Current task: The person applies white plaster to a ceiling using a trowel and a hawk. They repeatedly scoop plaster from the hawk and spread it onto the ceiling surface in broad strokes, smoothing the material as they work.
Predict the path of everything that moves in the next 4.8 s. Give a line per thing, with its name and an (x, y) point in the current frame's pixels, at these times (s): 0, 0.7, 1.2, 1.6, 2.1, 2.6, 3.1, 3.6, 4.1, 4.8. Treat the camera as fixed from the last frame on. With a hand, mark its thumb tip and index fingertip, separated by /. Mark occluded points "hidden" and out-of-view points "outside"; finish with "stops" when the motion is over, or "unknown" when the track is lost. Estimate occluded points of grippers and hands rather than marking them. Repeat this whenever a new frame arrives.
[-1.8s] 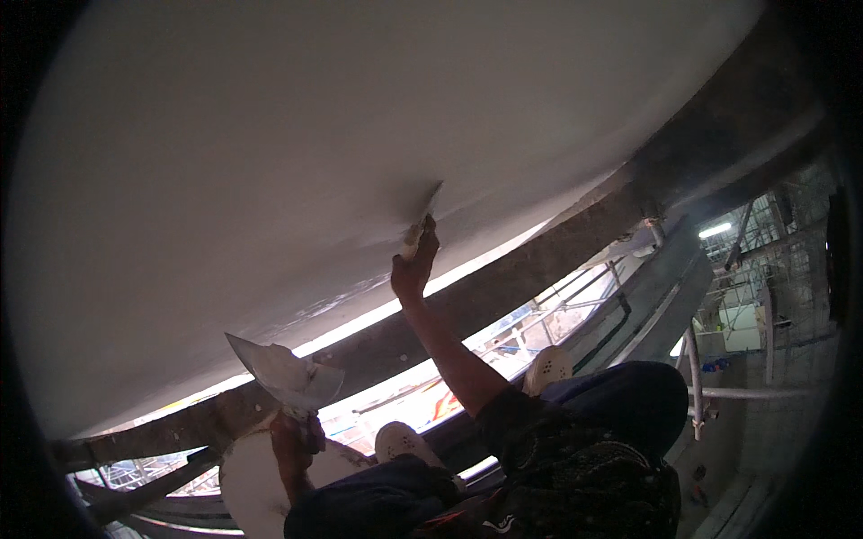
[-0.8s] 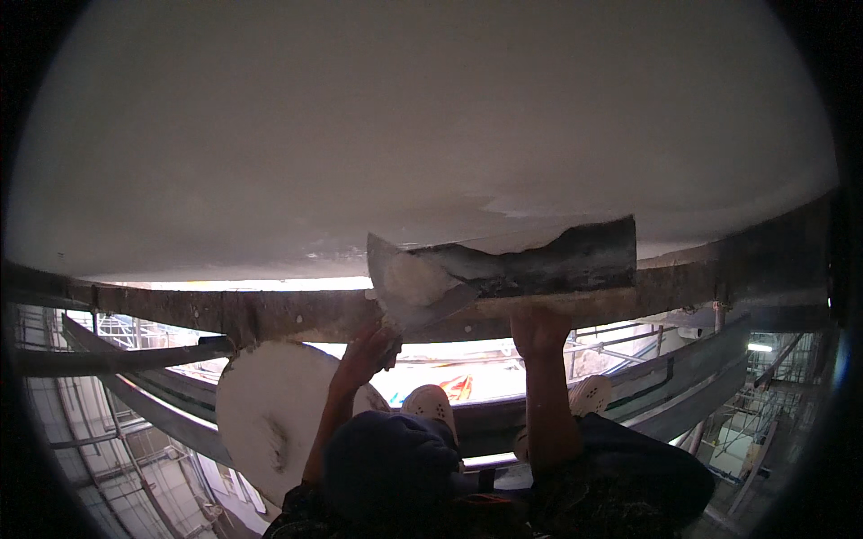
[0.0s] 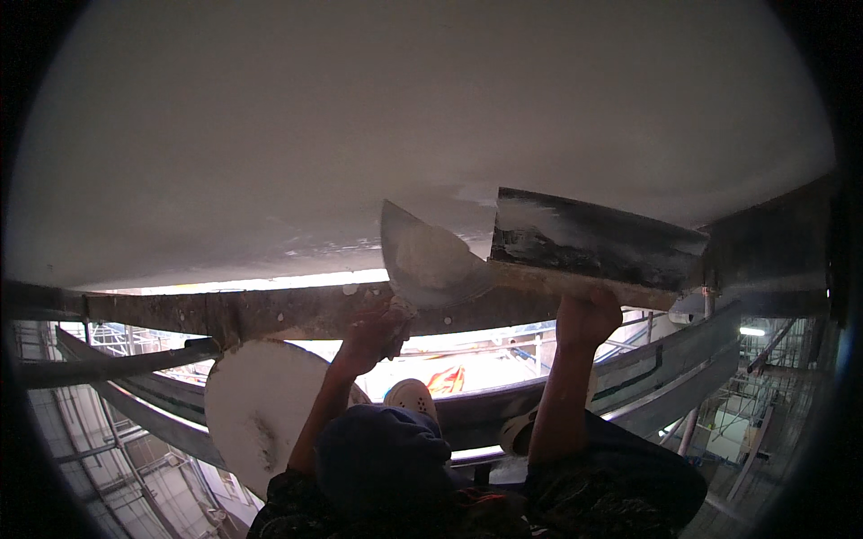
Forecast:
wide rectangular plastering blade with wooden grip: (593, 251) (526, 244) (591, 291) (598, 304) (570, 302) (587, 313) (670, 281) (733, 206) (677, 202) (507, 197)
triangular metal putty knife: (422, 267) (360, 209) (437, 214) (460, 205) (529, 281) (517, 299) (482, 283) (457, 284) (446, 287) (328, 293)
left hand: (397, 319)/(403, 326) (384, 281)/(383, 263) (431, 259)/(425, 243) (424, 261)/(421, 254) (494, 299)/(507, 271) (480, 294)/(499, 277) (453, 302)/(460, 285) (432, 305)/(433, 288) (426, 309)/(429, 287) (331, 327)/(328, 320)
right hand: (606, 290)/(609, 267) (596, 268)/(584, 249) (608, 307)/(598, 293) (612, 318)/(596, 292) (602, 321)/(590, 299) (606, 329)/(596, 314) (669, 293)/(672, 282) (718, 212)/(720, 212) (653, 214)/(663, 207) (477, 222)/(520, 204)

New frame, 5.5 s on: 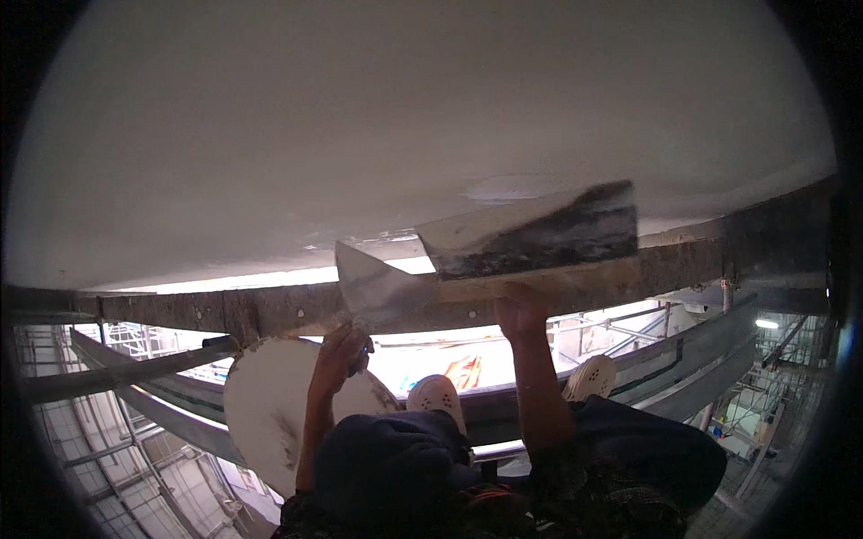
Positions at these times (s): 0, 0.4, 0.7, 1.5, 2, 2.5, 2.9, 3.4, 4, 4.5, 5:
wide rectangular plastering blade with wooden grip: (537, 245) (526, 278) (617, 261) (734, 197) (653, 203) (536, 199) (432, 208) (525, 250) (563, 259) (606, 268) (592, 273)
triangular metal putty knife: (378, 292) (453, 256) (480, 247) (407, 280) (417, 289) (348, 319) (323, 326) (380, 294) (430, 240) (490, 244) (511, 279)
left hand: (358, 333)/(365, 346) (431, 302)/(432, 310) (469, 288)/(469, 293) (394, 313)/(401, 326) (403, 315)/(419, 320) (331, 350)/(363, 349) (321, 361)/(345, 363) (369, 334)/(379, 345) (401, 298)/(408, 305) (458, 296)/(459, 284) (477, 314)/(480, 285)
right hand: (509, 290)/(511, 269) (489, 316)/(489, 310) (591, 287)/(589, 286) (714, 202)/(723, 198) (628, 218)/(639, 208) (508, 228)/(539, 202) (428, 229)/(451, 206) (510, 295)/(507, 288) (551, 305)/(550, 301) (615, 304)/(616, 275) (605, 298)/(601, 267)

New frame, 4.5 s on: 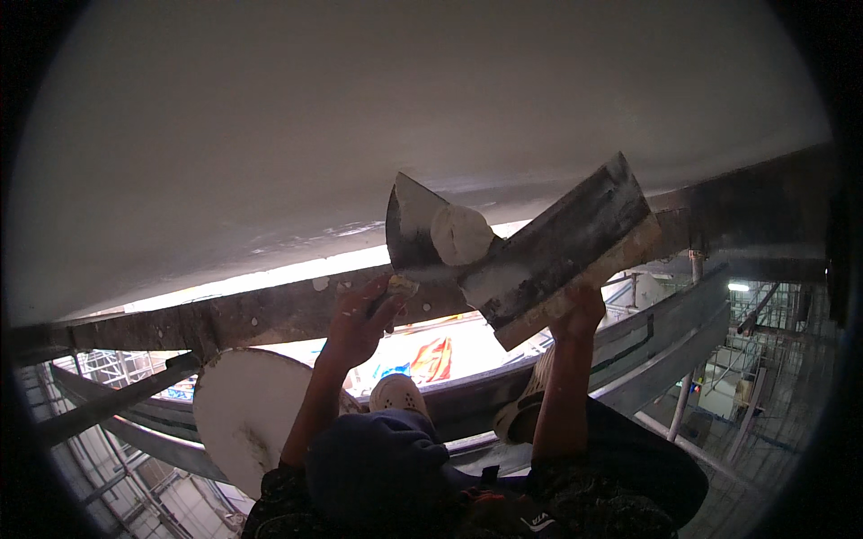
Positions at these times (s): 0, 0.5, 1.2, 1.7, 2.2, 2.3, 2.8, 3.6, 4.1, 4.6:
wide rectangular plastering blade with wooden grip: (562, 253) (547, 261) (623, 261) (617, 267) (584, 348) (574, 316) (632, 291) (582, 259) (610, 307) (593, 340)
triangular metal putty knife: (429, 240) (455, 276) (409, 261) (462, 265) (467, 262) (439, 245) (452, 288) (458, 345) (486, 277) (483, 280)
left hand: (399, 300)/(400, 285) (422, 317)/(421, 286) (388, 319)/(391, 321) (412, 333)/(418, 341) (423, 329)/(425, 342) (400, 327)/(404, 335) (401, 343)/(405, 352) (397, 376)/(430, 362) (429, 333)/(442, 337) (428, 331)/(438, 342)
right hand: (575, 292)/(574, 260) (563, 288)/(557, 253) (632, 299)/(628, 253) (603, 316)/(614, 269) (543, 327)/(533, 297) (564, 307)/(549, 278) (651, 308)/(657, 265) (609, 295)/(600, 256) (572, 355)/(589, 305) (541, 360)/(548, 316)

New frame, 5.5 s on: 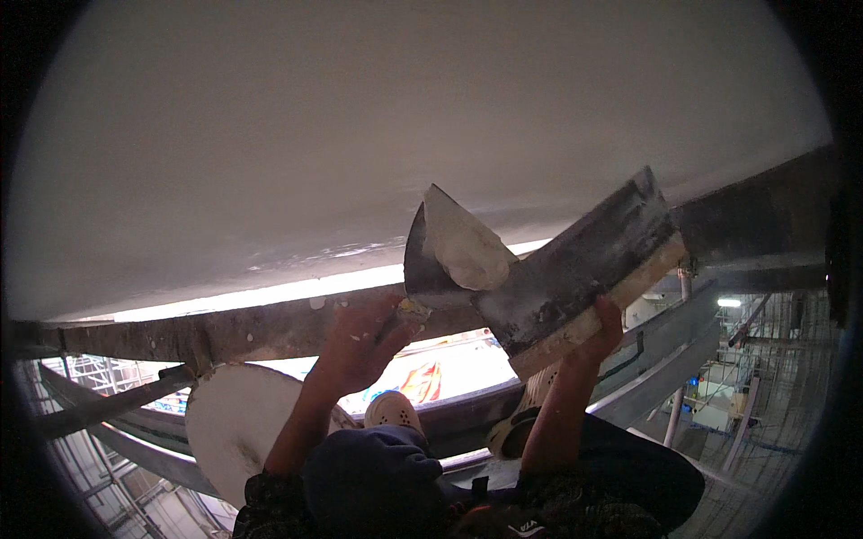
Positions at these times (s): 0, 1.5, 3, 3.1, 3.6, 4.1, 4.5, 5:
wide rectangular plastering blade with wooden grip: (583, 274) (624, 279) (592, 207) (574, 207) (425, 214) (463, 253) (463, 284) (659, 239)
triangular metal putty knife: (448, 256) (420, 299) (381, 308) (371, 313) (300, 331) (324, 319) (379, 281) (388, 297)
left hand: (413, 325)/(405, 304) (406, 326)/(403, 308) (373, 363)/(366, 355) (367, 366)/(361, 362) (314, 385)/(313, 376) (311, 361)/(324, 370) (349, 335)/(356, 346) (374, 336)/(376, 344)
right hand: (607, 301)/(597, 277) (622, 293)/(621, 280) (569, 219)/(581, 210) (543, 221)/(559, 210) (384, 243)/(428, 223) (442, 302)/(441, 296) (433, 338)/(429, 318) (627, 246)/(632, 245)

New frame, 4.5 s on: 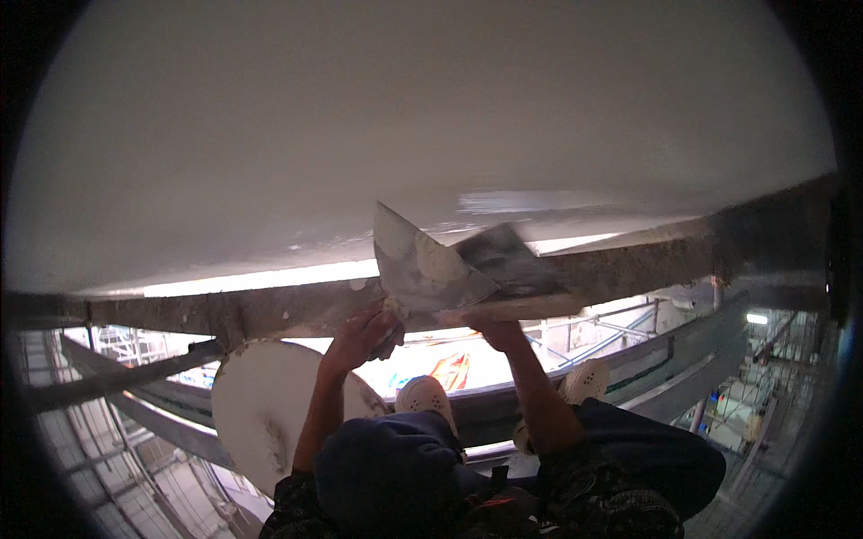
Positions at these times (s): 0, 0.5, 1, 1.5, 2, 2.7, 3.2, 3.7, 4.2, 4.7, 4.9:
wide rectangular plastering blade with wooden grip: (502, 274) (693, 237) (719, 195) (667, 211) (578, 215) (401, 240) (487, 242) (539, 251) (714, 215) (706, 195) (662, 195)
triangular metal putty knife: (421, 267) (428, 283) (399, 291) (411, 287) (354, 321) (316, 346) (353, 305) (384, 276) (378, 283) (365, 296) (373, 294)
left hand: (388, 320)/(395, 331) (412, 321)/(413, 330) (392, 329)/(401, 342) (404, 339)/(403, 352) (371, 371)/(365, 371) (334, 384)/(341, 387) (350, 352)/(360, 361) (402, 333)/(398, 327) (391, 339)/(383, 340) (374, 348)/(377, 351) (386, 356)/(386, 354)
right hand: (470, 326)/(466, 306) (661, 242)/(666, 242) (700, 203)/(707, 201) (635, 220)/(642, 215) (551, 224)/(558, 217) (393, 262)/(394, 254) (456, 305)/(455, 305) (531, 291)/(529, 287) (693, 226)/(698, 223) (685, 206)/(694, 202) (635, 210)/(647, 202)

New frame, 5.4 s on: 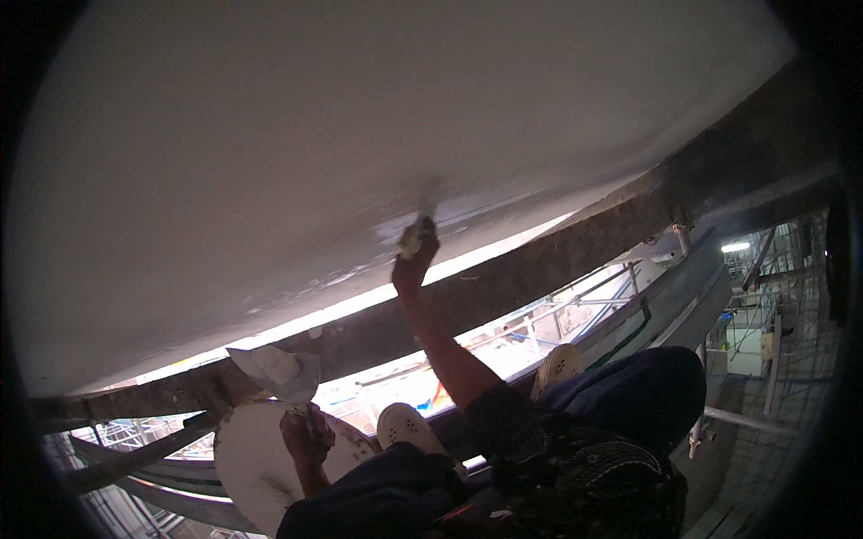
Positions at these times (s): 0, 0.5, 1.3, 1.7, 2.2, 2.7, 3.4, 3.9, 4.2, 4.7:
wide rectangular plastering blade with wooden grip: (418, 226) (365, 274) (544, 240) (655, 183) (623, 168) (509, 212) (359, 286) (421, 277) (450, 290) (486, 268)
triangular metal putty knife: (283, 375) (286, 363) (353, 304) (345, 318) (317, 341) (308, 358) (289, 368) (329, 337) (332, 324) (313, 294)
left hand: (308, 415)/(314, 418) (306, 406)/(317, 407) (370, 356)/(363, 349) (365, 362)/(358, 367) (343, 389)/(340, 392) (340, 399)/(335, 397) (322, 409)/(319, 408) (346, 392)/(340, 391) (331, 372)/(344, 382) (317, 349)/(325, 348)
right hand: (404, 248)/(425, 225) (365, 325)/(365, 318) (534, 281)/(534, 277) (639, 200)/(639, 195) (604, 185)/(611, 177) (492, 231)/(501, 224) (361, 328)/(363, 320) (420, 310)/(411, 284) (421, 328)/(412, 308) (504, 295)/(492, 274)

